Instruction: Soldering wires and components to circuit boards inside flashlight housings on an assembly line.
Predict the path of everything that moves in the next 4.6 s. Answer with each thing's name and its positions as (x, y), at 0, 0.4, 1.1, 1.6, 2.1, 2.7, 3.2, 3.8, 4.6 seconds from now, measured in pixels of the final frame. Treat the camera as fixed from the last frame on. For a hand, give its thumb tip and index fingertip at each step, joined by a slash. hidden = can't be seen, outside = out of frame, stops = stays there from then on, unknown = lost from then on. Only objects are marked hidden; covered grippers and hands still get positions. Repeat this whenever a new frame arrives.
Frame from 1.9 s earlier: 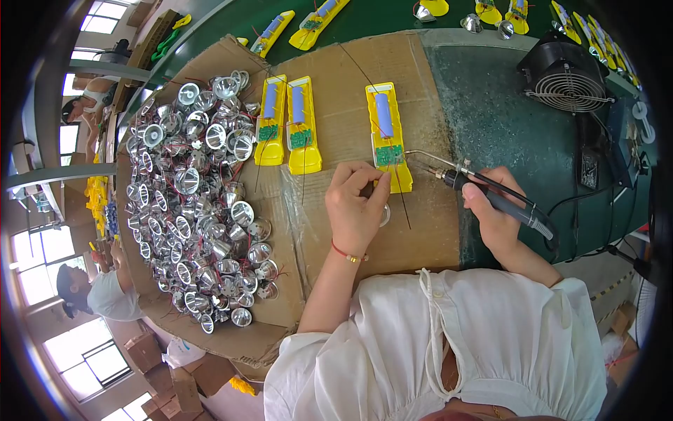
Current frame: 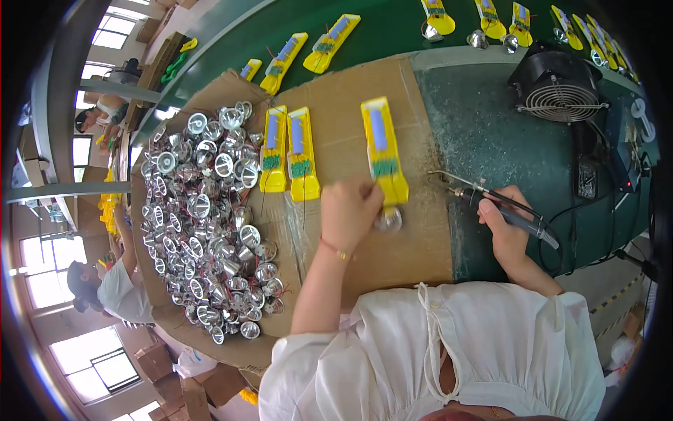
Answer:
soldering iron with solder feeder: (500, 209) (507, 203) (511, 202) (504, 202) (503, 213) (492, 236) (492, 235) (479, 229) (478, 227)
yellow flashlight housing with battery: (384, 149) (392, 35) stops
yellow flashlight housing with battery: (301, 154) (305, 134) (390, 181) stops
silver reflector cup with wires: (388, 220) (377, 68) stops
silver reflector cup with wires: hidden hidden hidden (257, 213) (361, 194) (383, 257) hidden hidden (380, 253)
silver reflector cup with wires: hidden hidden hidden hidden (308, 218) (347, 204) stops
left hand: (378, 176)/(371, 182) (331, 138)/(307, 149) (257, 190)/(257, 203) (239, 206)/(236, 203) (297, 205)/(286, 184) (381, 224)/(377, 216) (388, 235)/(383, 226) (384, 214)/(379, 217) (386, 215)/(380, 217)
right hand: (481, 198)/(488, 198) (487, 192)/(492, 193) (493, 187)/(494, 187) (486, 191)/(489, 192) (483, 201)/(487, 199) (464, 229)/(471, 222) (466, 227)/(473, 220) (450, 222)/(457, 217) (450, 219)/(457, 216)

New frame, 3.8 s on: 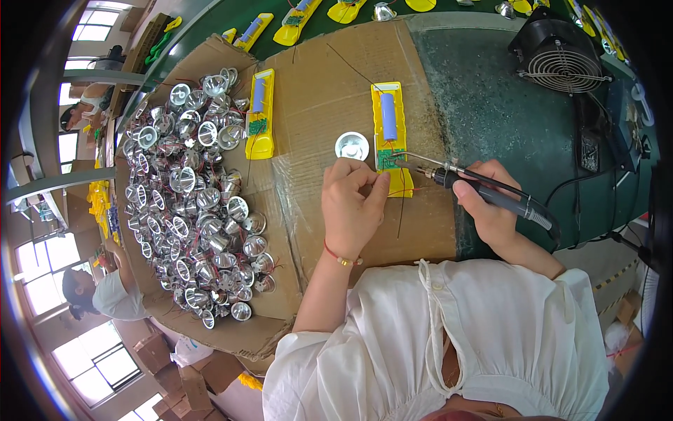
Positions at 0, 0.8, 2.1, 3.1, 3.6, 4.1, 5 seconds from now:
soldering iron with solder feeder: (488, 193) (486, 191) (503, 195) (497, 198) (507, 193) (521, 190) (518, 188)
yellow flashlight housing with battery: (390, 140) (390, 140) (390, 140) (390, 140) (390, 140) (393, 137) outside
left hand: (384, 176)/(379, 180) (386, 178)/(379, 180) (400, 196)/(394, 185) (387, 181)/(381, 181) (386, 180)/(380, 184) (380, 179)/(373, 177) outside
right hand: (457, 183)/(464, 179) (456, 181)/(464, 179) (475, 182)/(483, 179) (467, 188)/(476, 185) (480, 182)/(487, 178) (497, 176)/(503, 174) (491, 176)/(500, 175)

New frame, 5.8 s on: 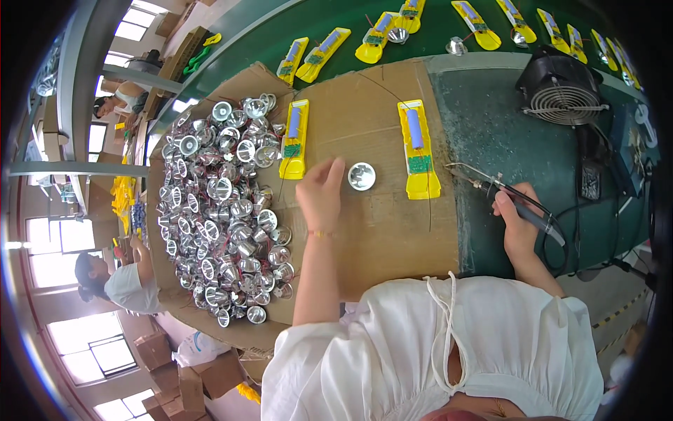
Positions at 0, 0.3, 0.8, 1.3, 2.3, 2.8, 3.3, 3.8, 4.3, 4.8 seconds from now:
soldering iron with solder feeder: (519, 207) (524, 222) (504, 210) (498, 207) (507, 208) (498, 208) (504, 208) (504, 210) (503, 212) (515, 210)
silver reflector cup with wires: (362, 176) (362, 185) (397, 222) (402, 218) (405, 217) (408, 215) (409, 214) (408, 212) (412, 210) (413, 209)
left hand: (341, 165)/(335, 166) (357, 155)/(359, 158) (401, 185)/(398, 193) (404, 182)/(400, 193) (405, 180)/(401, 189) (406, 180)/(401, 189) (405, 180)/(401, 190) (405, 183)/(400, 189) (411, 186)/(406, 190) (407, 183)/(403, 183)
right hand: (501, 194)/(504, 195) (503, 206)/(509, 206) (478, 199)/(485, 196) (472, 193)/(479, 192) (480, 193)/(488, 193) (472, 195)/(479, 194) (478, 195)/(485, 194) (481, 197)/(487, 196) (478, 200)/(486, 200) (492, 196)/(499, 196)

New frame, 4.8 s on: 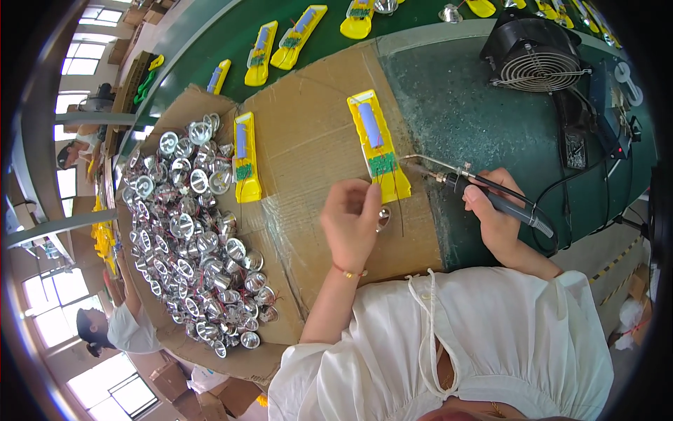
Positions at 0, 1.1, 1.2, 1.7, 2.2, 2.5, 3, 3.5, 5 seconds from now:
soldering iron with solder feeder: (495, 198) (513, 178) (507, 178) (504, 199) (461, 209) (457, 204) (464, 201) (455, 203) (463, 210)
yellow flashlight housing with battery: (359, 16) (352, 141) (356, 161) stops
silver reflector cup with wires: hidden hidden hidden (267, 204) (366, 223) (369, 223) (369, 222) (369, 222) (364, 228)
left hand: (372, 186)/(367, 186) (341, 177)/(337, 186) (288, 190)/(282, 200) (253, 198)/(255, 194) (349, 194)/(345, 196) (353, 192)/(347, 198) (350, 189)/(345, 196) (350, 188)/(347, 196) (369, 195)/(363, 196)
right hand: (467, 187)/(475, 184) (492, 164)/(492, 162) (492, 165)/(493, 165) (478, 185)/(482, 181) (428, 202)/(437, 194) (423, 198)/(433, 193) (432, 192)/(441, 188) (422, 195)/(432, 193) (429, 202)/(440, 201)

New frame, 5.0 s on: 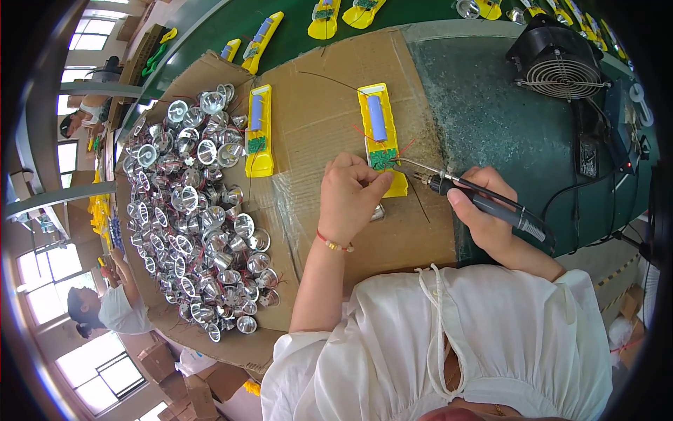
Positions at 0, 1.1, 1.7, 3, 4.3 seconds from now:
soldering iron with solder feeder: (484, 201) (483, 202) (488, 202) (518, 196) (522, 192)
yellow flashlight housing with battery: (364, 9) (364, 9) (364, 9) outside (380, 149)
silver reflector cup with wires: (376, 213) (375, 215) (373, 215) (465, 6) (465, 6)
left hand: (387, 178)/(380, 179) (388, 176)/(379, 178) (390, 174)/(380, 178) outside (248, 120)/(240, 128)
right hand: (451, 189)/(461, 190) (451, 195)/(461, 192) (455, 193)/(464, 187) (489, 180)/(497, 179) (499, 177)/(503, 175)

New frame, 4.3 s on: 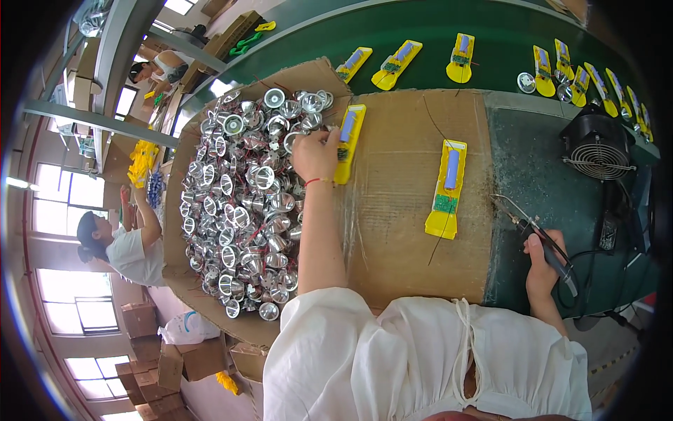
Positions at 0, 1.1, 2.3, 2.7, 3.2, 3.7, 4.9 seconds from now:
soldering iron with solder feeder: (547, 250) (537, 251) (509, 247) (515, 248) (514, 253) (515, 254) (541, 251)
silver reflector cup with wires: hidden (404, 220) (410, 229) (410, 228) (415, 230) (415, 230) (414, 246)
left hand: (333, 131)/(322, 135) (420, 208)/(412, 195) (427, 213)/(422, 217) (429, 213)/(423, 218) (435, 218)/(431, 216) (434, 217)/(429, 218) (425, 215)/(421, 213)
right hand: (531, 234)/(535, 233) (522, 239)/(527, 238) (486, 235)/(494, 236) (494, 236)/(502, 234) (492, 240)/(499, 240) (493, 242)/(501, 240) (524, 235)/(529, 234)

